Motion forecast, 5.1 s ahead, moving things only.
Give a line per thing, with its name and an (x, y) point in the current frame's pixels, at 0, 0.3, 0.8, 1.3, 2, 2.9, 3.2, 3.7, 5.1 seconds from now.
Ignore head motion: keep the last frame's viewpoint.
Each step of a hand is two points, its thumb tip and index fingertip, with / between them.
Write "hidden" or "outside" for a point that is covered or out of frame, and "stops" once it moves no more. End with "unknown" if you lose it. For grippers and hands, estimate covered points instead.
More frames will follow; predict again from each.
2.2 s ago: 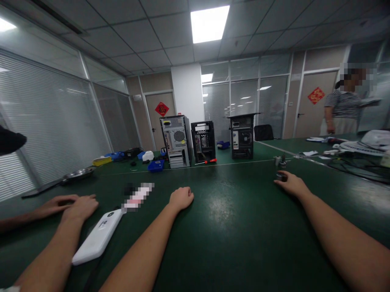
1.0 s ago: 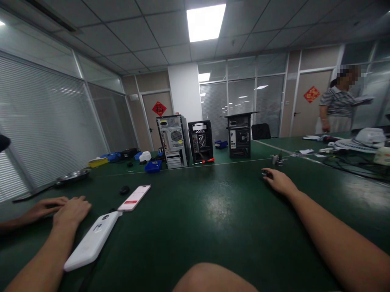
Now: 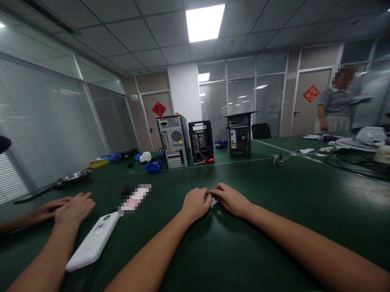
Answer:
small grey metal cylindrical part: (214, 194) (216, 195) (221, 187) (217, 199) hidden (272, 175) (277, 169) (278, 180) hidden
left hand: (210, 196)/(208, 198) (212, 197)/(210, 200) (210, 197)/(211, 197) (214, 200)/(213, 204) stops
right hand: (219, 199)/(208, 191) (218, 200)/(208, 191) (223, 193)/(217, 185) (215, 204)/(213, 199) (220, 191)/(223, 194) (273, 170)/(271, 175) (275, 167)/(275, 166) (277, 174)/(277, 173) unknown

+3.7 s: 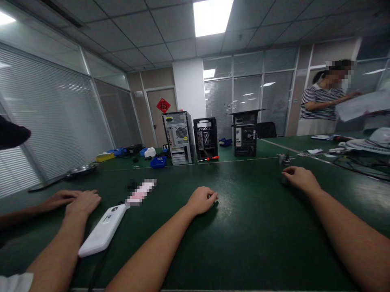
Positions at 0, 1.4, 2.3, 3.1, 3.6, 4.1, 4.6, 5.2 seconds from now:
small grey metal cylindrical part: (285, 179) hidden (284, 177) (283, 177) (282, 178) (281, 180) (277, 178) (250, 186)

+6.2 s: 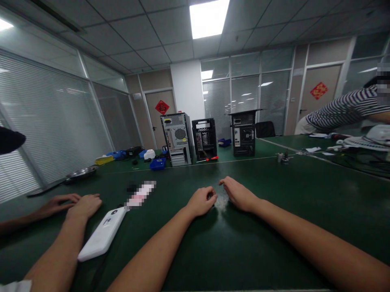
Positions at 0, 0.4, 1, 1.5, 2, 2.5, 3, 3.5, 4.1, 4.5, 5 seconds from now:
small grey metal cylindrical part: (221, 197) (221, 197) (255, 183) (277, 175) stops
right hand: (226, 190)/(219, 186) (219, 201)/(218, 197) (252, 176)/(251, 178) (277, 168)/(275, 171) (284, 167)/(284, 165) (278, 172)/(276, 171) (280, 172)/(280, 171) (279, 173)/(282, 174) (280, 171)/(280, 171) (280, 171)/(278, 170) (279, 173)/(276, 170)

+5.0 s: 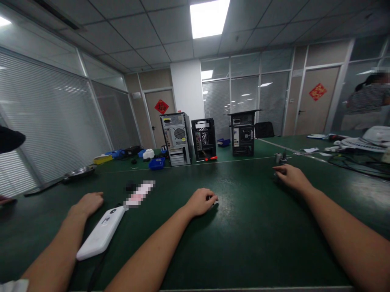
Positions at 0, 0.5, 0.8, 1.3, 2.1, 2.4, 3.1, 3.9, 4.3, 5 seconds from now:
right hand: (277, 172)/(274, 169) (275, 172)/(278, 172) (276, 173)/(274, 170) (275, 172)/(277, 172) (273, 173)/(278, 176) (278, 172)/(276, 172) (279, 172)/(278, 172) (282, 170)/(282, 168) stops

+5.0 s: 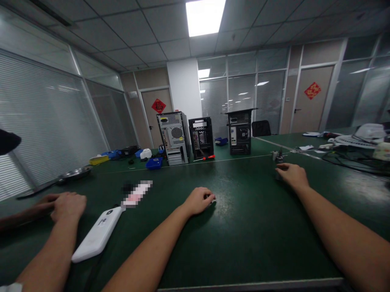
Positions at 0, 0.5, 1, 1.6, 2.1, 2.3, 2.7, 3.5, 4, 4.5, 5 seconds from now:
small grey metal cylindrical part: (278, 174) (278, 174) (278, 174) (277, 174) (276, 175) (276, 175) (260, 180) (217, 193) (218, 191) (217, 193) (252, 180)

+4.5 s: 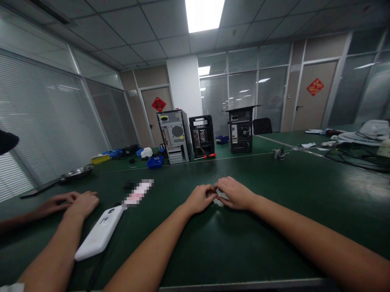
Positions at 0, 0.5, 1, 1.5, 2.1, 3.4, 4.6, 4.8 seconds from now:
small grey metal cylindrical part: (218, 192) (254, 179) (278, 169) (278, 172) (276, 169) (284, 169) stops
right hand: (218, 198)/(216, 191) (231, 178)/(231, 178) (277, 167)/(276, 169) (281, 166)/(281, 166) (274, 173)/(275, 171) (282, 166)/(283, 165) stops

